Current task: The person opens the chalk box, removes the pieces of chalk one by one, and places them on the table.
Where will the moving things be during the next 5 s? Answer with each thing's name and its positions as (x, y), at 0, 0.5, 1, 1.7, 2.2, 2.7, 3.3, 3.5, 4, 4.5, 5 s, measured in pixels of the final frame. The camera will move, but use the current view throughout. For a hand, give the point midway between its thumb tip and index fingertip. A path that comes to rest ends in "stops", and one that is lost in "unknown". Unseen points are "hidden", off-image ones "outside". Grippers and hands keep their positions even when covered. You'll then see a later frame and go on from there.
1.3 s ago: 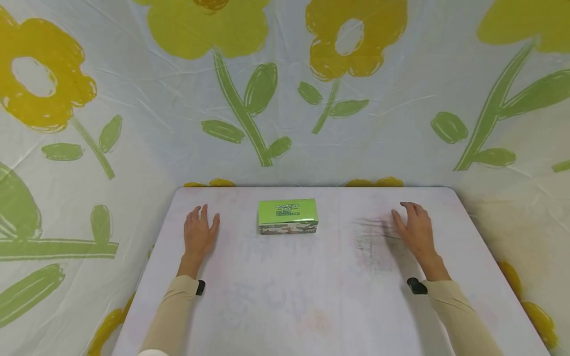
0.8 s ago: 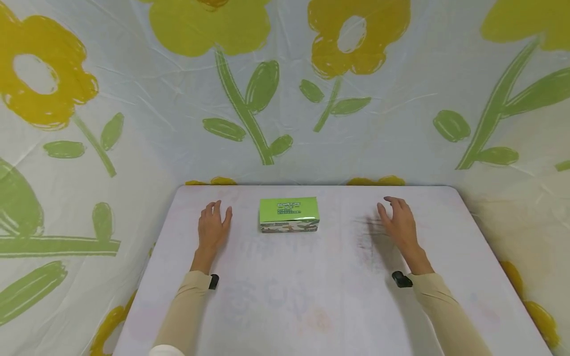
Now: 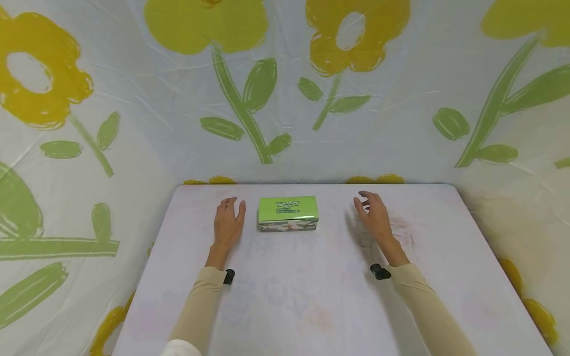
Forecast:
green cardboard chalk box: (288, 214) (288, 214) (288, 214) (289, 214) (291, 217) (293, 223) (296, 231) (297, 234) (296, 239) stops
left hand: (249, 201) (260, 199) (268, 200) (270, 203) (272, 207) (275, 213) (277, 221) (277, 224) (284, 237) stops
right hand: (367, 197) (350, 195) (333, 197) (323, 199) (324, 202) (329, 210) (333, 218) (333, 221) (334, 226) (320, 233) (308, 240)

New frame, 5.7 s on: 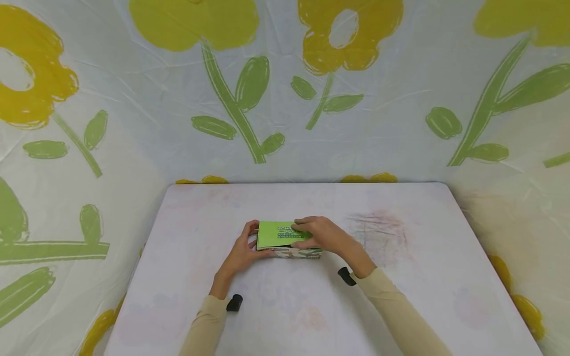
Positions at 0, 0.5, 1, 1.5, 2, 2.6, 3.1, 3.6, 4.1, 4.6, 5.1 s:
left hand: (276, 237) (276, 237) (278, 236) (276, 234) (270, 228) (271, 227) (273, 227) (273, 229) (273, 229) (280, 235) (280, 237)
right hand: (302, 237) (302, 233) (303, 228) (325, 218) (329, 224) (331, 214) (330, 209) (327, 213) (327, 214) (329, 220) (324, 240)

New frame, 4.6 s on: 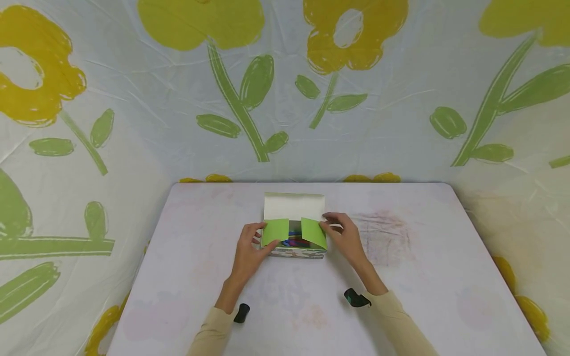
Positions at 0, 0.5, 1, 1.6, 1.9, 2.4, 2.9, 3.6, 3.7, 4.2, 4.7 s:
left hand: (282, 234) (282, 236) (273, 237) (265, 242) (265, 246) (268, 246) (263, 242) (279, 248) (280, 247) stops
right hand: (331, 220) (326, 240) (336, 241) (343, 248) (341, 250) (337, 252) (339, 252) (339, 252) (335, 252) (312, 234) (305, 235)

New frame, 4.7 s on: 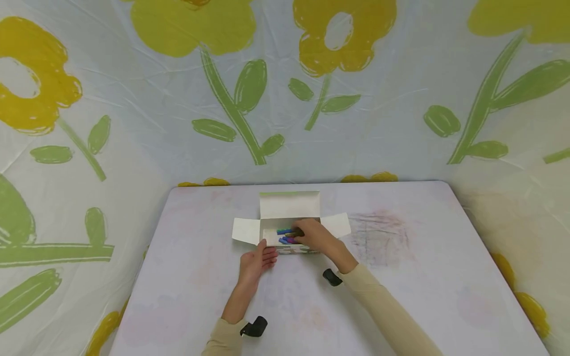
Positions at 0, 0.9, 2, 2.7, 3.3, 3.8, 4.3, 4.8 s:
purple chalk stick: (292, 240) (292, 239) (299, 226) (330, 211) (365, 205) (371, 220) (371, 231) (371, 231)
right hand: (302, 236) (300, 241) (305, 227) (339, 201) (378, 197) (383, 212) (381, 222) (380, 212)

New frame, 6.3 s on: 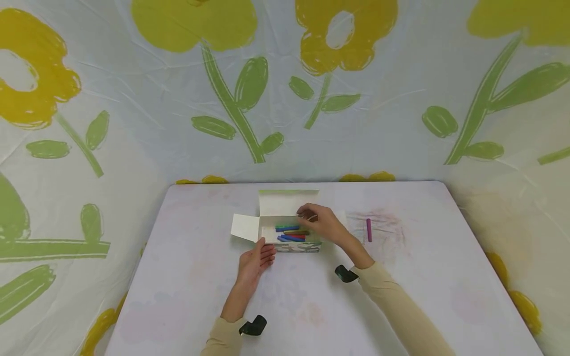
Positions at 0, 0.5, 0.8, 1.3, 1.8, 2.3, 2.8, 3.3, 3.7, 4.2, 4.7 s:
blue chalk stick: (291, 237) (291, 237) (291, 237) (291, 237) (287, 236) (288, 234) (290, 233) (301, 220) (315, 213) (338, 202) (366, 204)
right hand: (308, 218) (298, 232) (297, 236) (299, 238) (295, 237) (299, 236) (300, 236) (306, 222) (322, 206) (349, 194) (378, 196)

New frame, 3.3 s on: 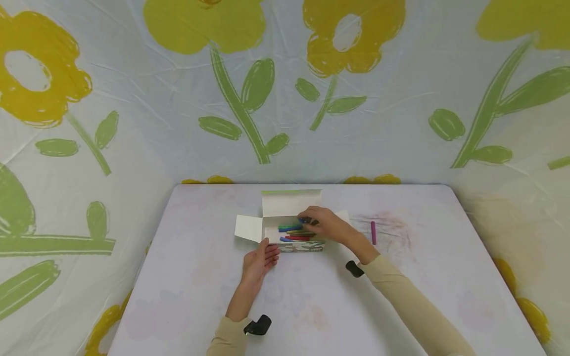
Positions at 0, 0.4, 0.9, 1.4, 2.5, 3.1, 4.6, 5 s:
blue chalk stick: (305, 222) (320, 214) (343, 204) (371, 206) (378, 233) stops
right hand: (310, 223) (326, 208) (354, 196) (383, 199) (389, 225) (386, 212) (320, 210) (308, 224)

